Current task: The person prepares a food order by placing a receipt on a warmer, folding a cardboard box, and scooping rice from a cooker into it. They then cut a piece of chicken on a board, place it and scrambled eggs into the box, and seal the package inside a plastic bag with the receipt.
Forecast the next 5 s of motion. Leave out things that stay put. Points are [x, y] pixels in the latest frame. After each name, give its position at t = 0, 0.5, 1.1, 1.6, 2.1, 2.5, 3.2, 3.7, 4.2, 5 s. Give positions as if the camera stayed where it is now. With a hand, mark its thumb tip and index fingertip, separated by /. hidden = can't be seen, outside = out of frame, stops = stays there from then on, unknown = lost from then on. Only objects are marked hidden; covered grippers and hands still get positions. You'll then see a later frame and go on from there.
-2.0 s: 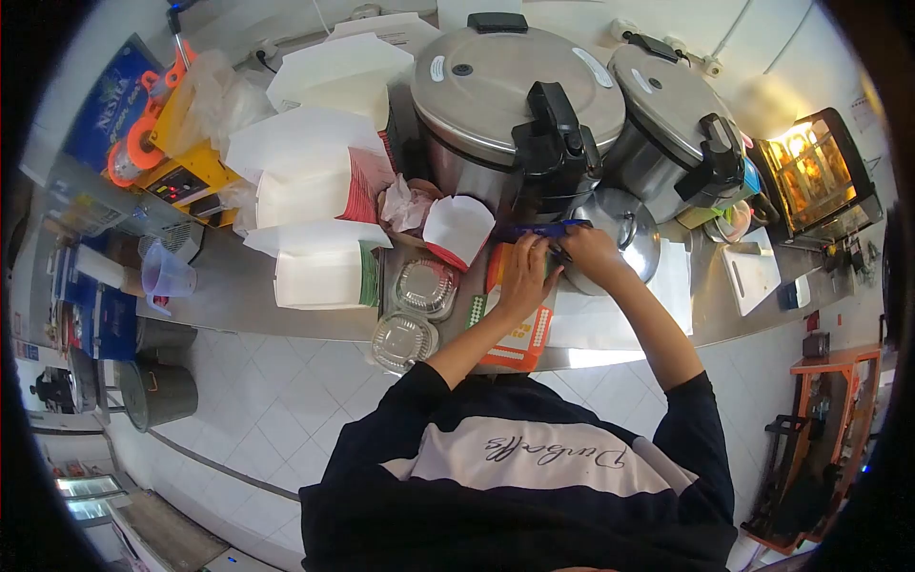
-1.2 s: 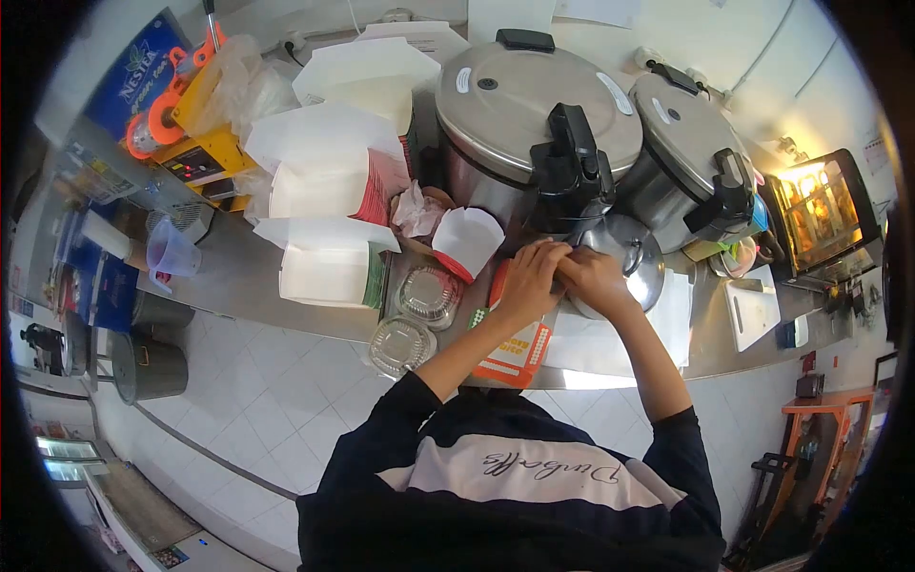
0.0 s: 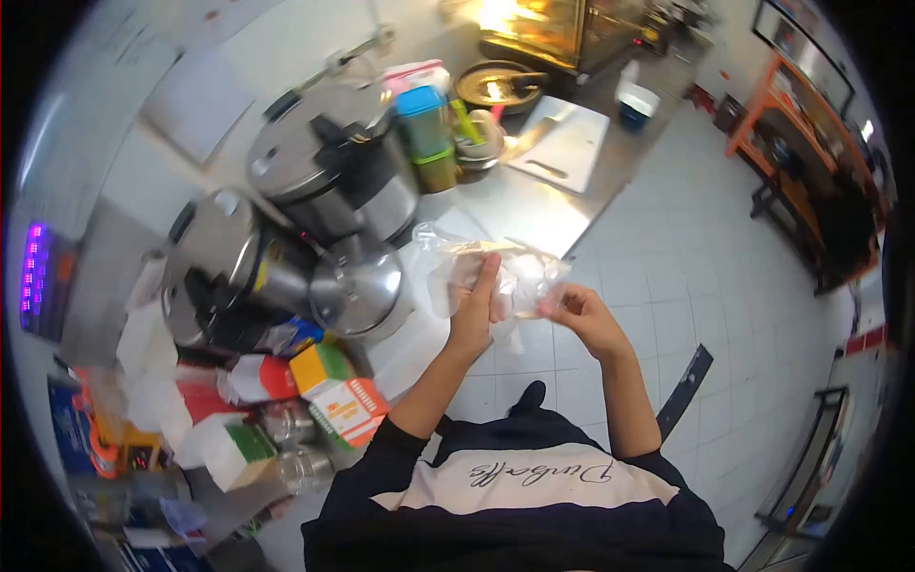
clear plastic glove: [493, 279] [677, 202] [755, 141] [776, 114] [731, 71] [718, 71] [685, 48] [672, 32] [672, 17] [654, 8]
left hand: [496, 261]/[499, 265] [669, 201]/[656, 208] [751, 138]/[749, 129] [766, 105]/[765, 100] [727, 70]/[724, 71] [705, 63]/[704, 65] [675, 43]/[670, 41] [693, 41]/[690, 30] [703, 43]/[702, 36] [674, 63]/[671, 62]
right hand: [545, 309]/[537, 292] [709, 225]/[703, 230] [751, 139]/[751, 138] [765, 104]/[765, 105] [737, 77]/[732, 72] [719, 62]/[713, 56] [690, 40]/[685, 37] [684, 29]/[668, 30] [661, 7]/[651, 6] outside

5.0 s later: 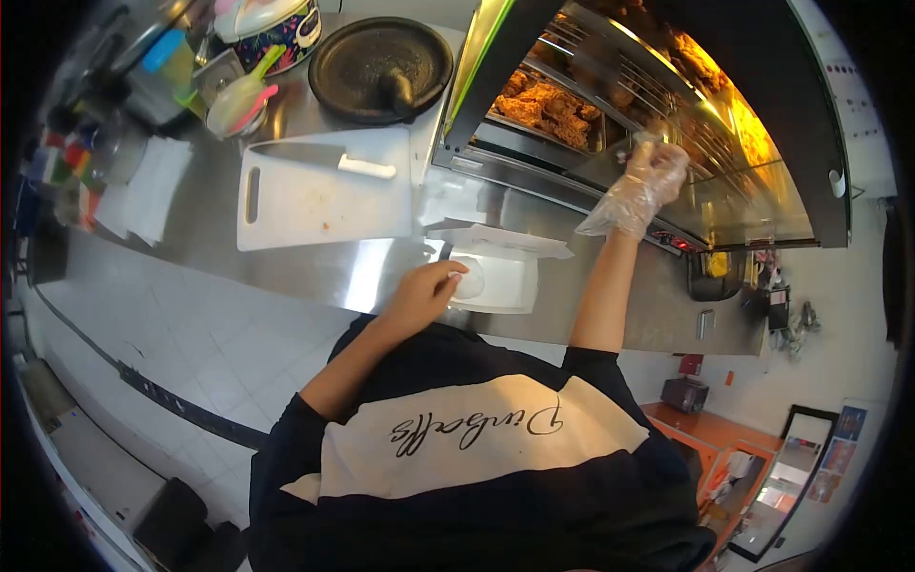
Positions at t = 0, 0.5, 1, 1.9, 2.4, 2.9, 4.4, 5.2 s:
white cutting board: [326, 189] [326, 189] [326, 189] [290, 183] [305, 195] [295, 180] stops
white-handled knife: [329, 159] [329, 159] [329, 159] [329, 159] [291, 137] [287, 190] [306, 173] [333, 154]
fried chicken piece: hidden hidden hidden [258, 156] [276, 171] stops
clear plastic glove: [640, 190] [664, 48] [651, 24] [292, 178] [338, 145] [314, 237] [325, 232] [359, 225]
left hand: [457, 280]/[463, 271] [447, 286]/[451, 279] [448, 283]/[452, 277] [217, 202]/[207, 198] [230, 216]/[219, 205] [259, 155]/[258, 134] [324, 140]/[331, 115] [282, 131]/[285, 107]
right hand: [645, 133]/[656, 144] [623, 7]/outside outside [278, 170]/[278, 151] [316, 143]/[316, 133] [294, 215]/[302, 219] [314, 202]/[324, 213] [334, 192]/[353, 199]

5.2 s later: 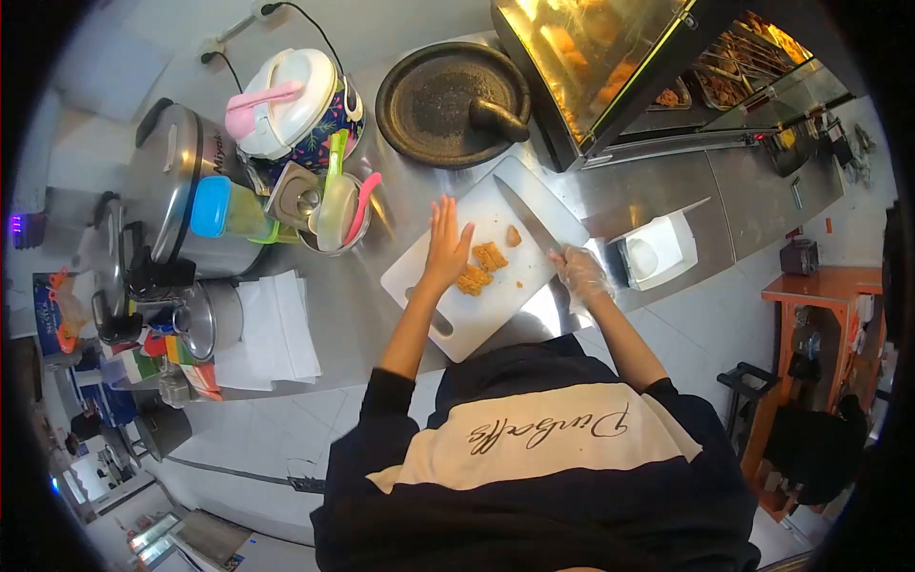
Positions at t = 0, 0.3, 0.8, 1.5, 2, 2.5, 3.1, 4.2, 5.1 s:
white cardboard takeout box: [656, 250] [656, 250] [656, 250] [656, 250] [656, 250] [656, 250] [656, 250] [680, 249] [708, 253]
white-handled knife: [538, 229] [559, 225] stops
fried chicken piece: [483, 266] [476, 275] [574, 233] [661, 238] [661, 238] [661, 238] [661, 238] [661, 238] [706, 253]
clear plastic glove: [583, 276] [500, 280] [588, 265] [561, 261] [674, 263] [627, 261] [597, 212] hidden hidden
sliding glass warmer door: hidden hidden hidden hidden hidden hidden hidden [771, 79] [726, 69]
left hand: [469, 229]/[448, 202] [412, 286]/[395, 272] [416, 329]/[399, 325] [431, 321]/[414, 320] [421, 306]/[402, 298] [608, 312]/[588, 267] [573, 251]/[577, 234] [587, 131]/[582, 134] [767, 126]/[772, 114]
right hand: [546, 258]/[561, 254] [473, 291]/[475, 257] [560, 239]/[577, 222] [552, 240]/[552, 224] [668, 236]/[679, 227] [659, 222]/[625, 200] [590, 180]/[614, 157] [722, 232]/[722, 225] [747, 242]/[737, 236]

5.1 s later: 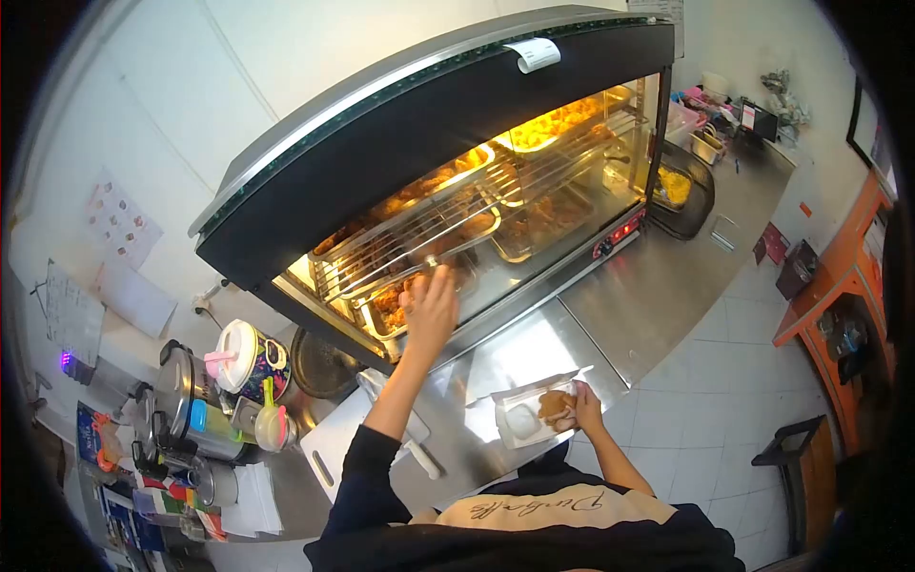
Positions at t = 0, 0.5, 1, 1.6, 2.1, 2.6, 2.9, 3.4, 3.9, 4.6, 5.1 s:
white cardboard takeout box: [540, 413] [573, 422] [697, 403] [788, 310] [792, 219] [757, 160] stops
fried chicken piece: [556, 409] [587, 423] [689, 410] [780, 333] [794, 238] [757, 166] stops
paper receipt: [535, 54] [535, 54] [535, 54] [708, 96] [753, 119] [718, 102] [719, 98] [730, 100] [730, 95] [720, 137] [709, 236]
dark mesh food cover: [679, 190] [679, 190] [679, 190] [679, 190] [679, 190] [679, 190] [679, 190] [679, 190] [679, 190] [679, 190] [682, 169]
sliding glass warmer door: [500, 222] [408, 264] [409, 240] [409, 240] hidden hidden hidden hidden hidden hidden hidden
left hand: [453, 294]/[449, 278] [375, 332]/[367, 332] [591, 63]/[526, 62] [734, 86]/[724, 76] [764, 121]/[754, 101] [731, 98]/[711, 87] [730, 96]/[711, 87] [743, 98]/[725, 89] [746, 96]/[725, 83] [733, 132]/[715, 127] [693, 213]/[694, 226]
right hand: [580, 384]/[576, 381] [625, 404]/[614, 404] [730, 392]/[718, 391] [805, 322]/[794, 324] [807, 230]/[799, 237] [759, 124]/[759, 124] [676, 100]/[673, 97] [676, 102]/[675, 100] [750, 108]/[748, 108] [759, 176]/[758, 175] [721, 146]/[716, 150]

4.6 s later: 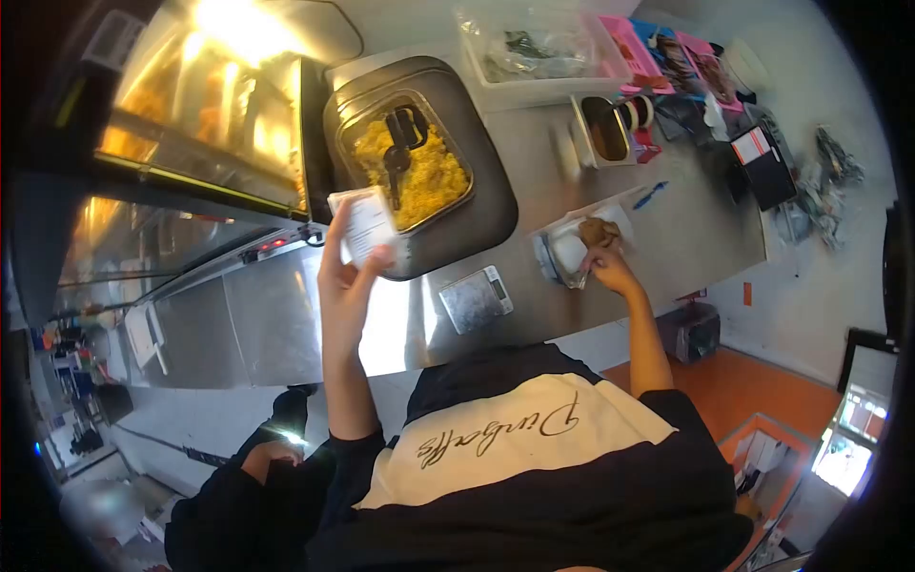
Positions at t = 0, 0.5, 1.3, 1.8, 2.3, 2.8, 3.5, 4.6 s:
paper receipt: [366, 226] [380, 300] [339, 325] [256, 212] [435, 299] [437, 280] [412, 314] [475, 382]
dark mesh food cover: [419, 164] [417, 169] [431, 155] [383, 36] [374, 27] stops
black serving spoon: [396, 169] [396, 169] [396, 169] [402, 166] [399, 124] [404, 198] [449, 176] [597, 232]
scoop of scrambled eggs: hidden hidden hidden hidden hidden hidden [438, 168] [609, 238]
left hand: [388, 248]/[353, 203] [356, 264]/[367, 274] [312, 264]/[333, 264] [217, 155]/[243, 123] [423, 245]/[433, 257] [422, 238]/[433, 243] [409, 264]/[420, 273] [469, 393]/[467, 369]
right hand: [597, 266]/[593, 264] [507, 183]/[508, 177] [534, 174]/[510, 174] [391, 189]/[400, 187] [401, 150]/[398, 114] [402, 216]/[402, 198] [455, 180]/[460, 194] [606, 268]/[598, 273]

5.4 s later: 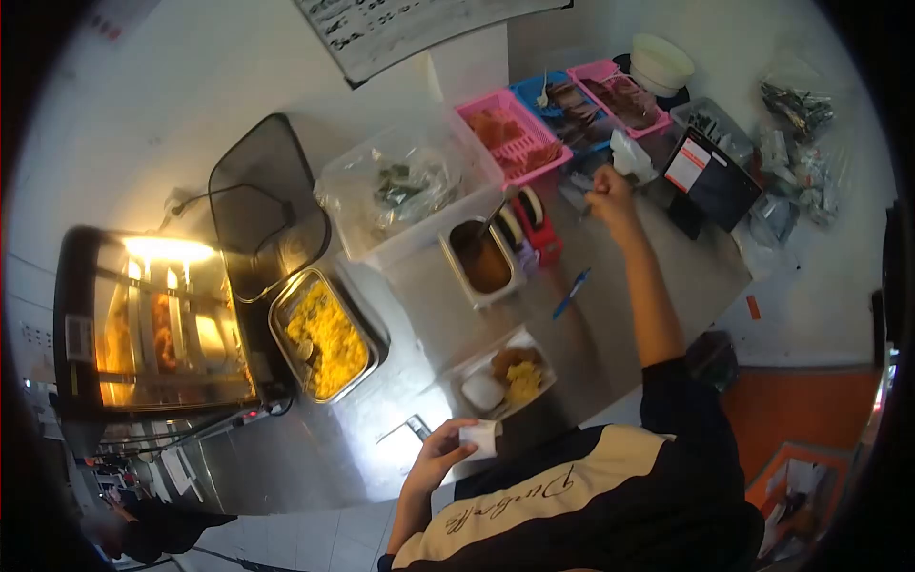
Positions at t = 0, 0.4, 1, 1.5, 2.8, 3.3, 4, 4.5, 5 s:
white cardboard takeout box: [502, 380] [502, 380] [502, 380] [502, 380] [502, 380] [502, 380] [502, 380] [502, 380] [519, 387]
paper receipt: [479, 439] [483, 295] [467, 352] [448, 486] [628, 372] [626, 365] [631, 372] [635, 371] [635, 382]
blue pen: [570, 293] [570, 293] [570, 293] [570, 293] [648, 363] [640, 376] [649, 367] [643, 361] [640, 374]
small sauce packet: hidden hidden [634, 110] [537, 397] [507, 399] stops
left hand: [472, 447]/[472, 426] [475, 344]/[443, 309] [464, 382]/[431, 359] [448, 477]/[418, 454] [627, 386]/[604, 355] [621, 385]/[596, 356] [628, 387]/[596, 357] [629, 387]/[597, 356] [555, 412]/[543, 413]
right hand: [584, 195]/[596, 184] [609, 125]/[620, 120] [639, 115]/[629, 116] [539, 394]/[532, 395] [627, 373]/[620, 366] [622, 379]/[622, 373] [625, 370]/[627, 366] [628, 357]/[619, 349] [567, 345]/[554, 324]

